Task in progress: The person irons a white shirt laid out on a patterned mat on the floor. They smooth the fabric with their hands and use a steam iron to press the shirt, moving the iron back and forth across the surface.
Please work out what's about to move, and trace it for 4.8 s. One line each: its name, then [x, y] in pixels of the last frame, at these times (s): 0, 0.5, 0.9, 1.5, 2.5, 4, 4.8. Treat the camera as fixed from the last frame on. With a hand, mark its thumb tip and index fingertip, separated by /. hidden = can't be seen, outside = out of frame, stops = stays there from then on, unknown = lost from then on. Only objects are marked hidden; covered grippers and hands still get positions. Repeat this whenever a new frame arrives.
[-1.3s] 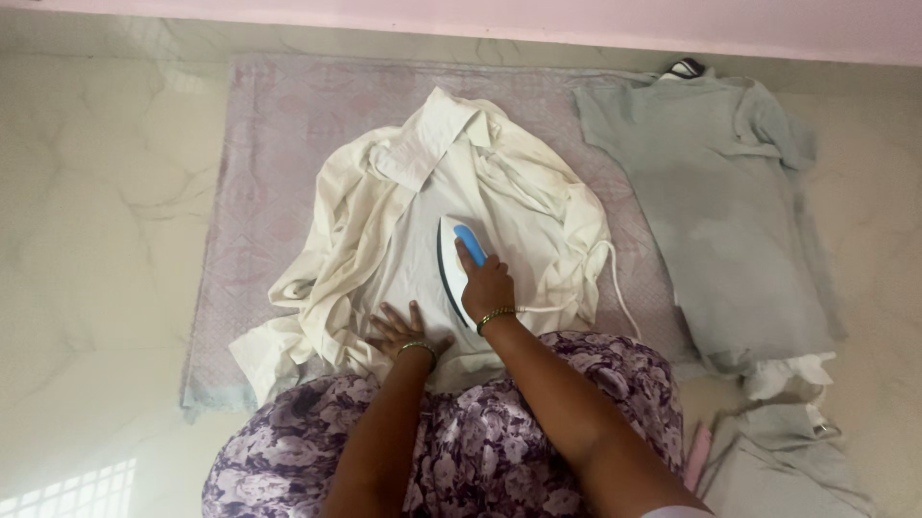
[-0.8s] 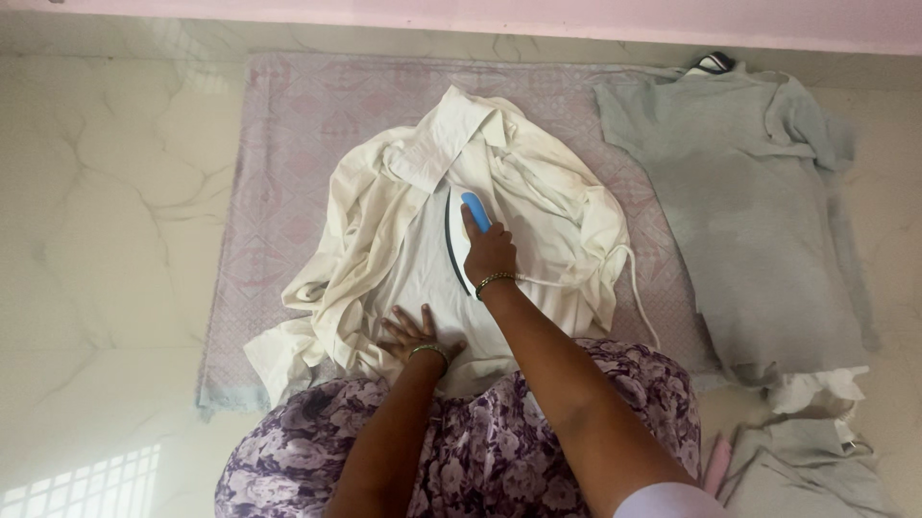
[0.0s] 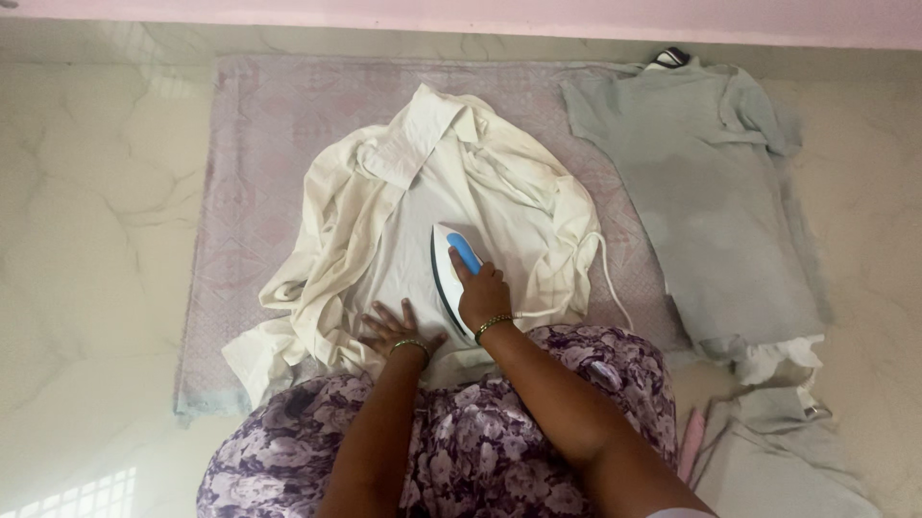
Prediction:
white and blue iron: [454, 273] [444, 229] [450, 266] [447, 248] [451, 273] [454, 275] [446, 223]
right hand: [474, 288]/[453, 249] [457, 243]/[443, 202] [470, 282]/[449, 244] [462, 264]/[444, 224] [471, 288]/[449, 248] [474, 290]/[452, 251] [458, 238]/[444, 197]

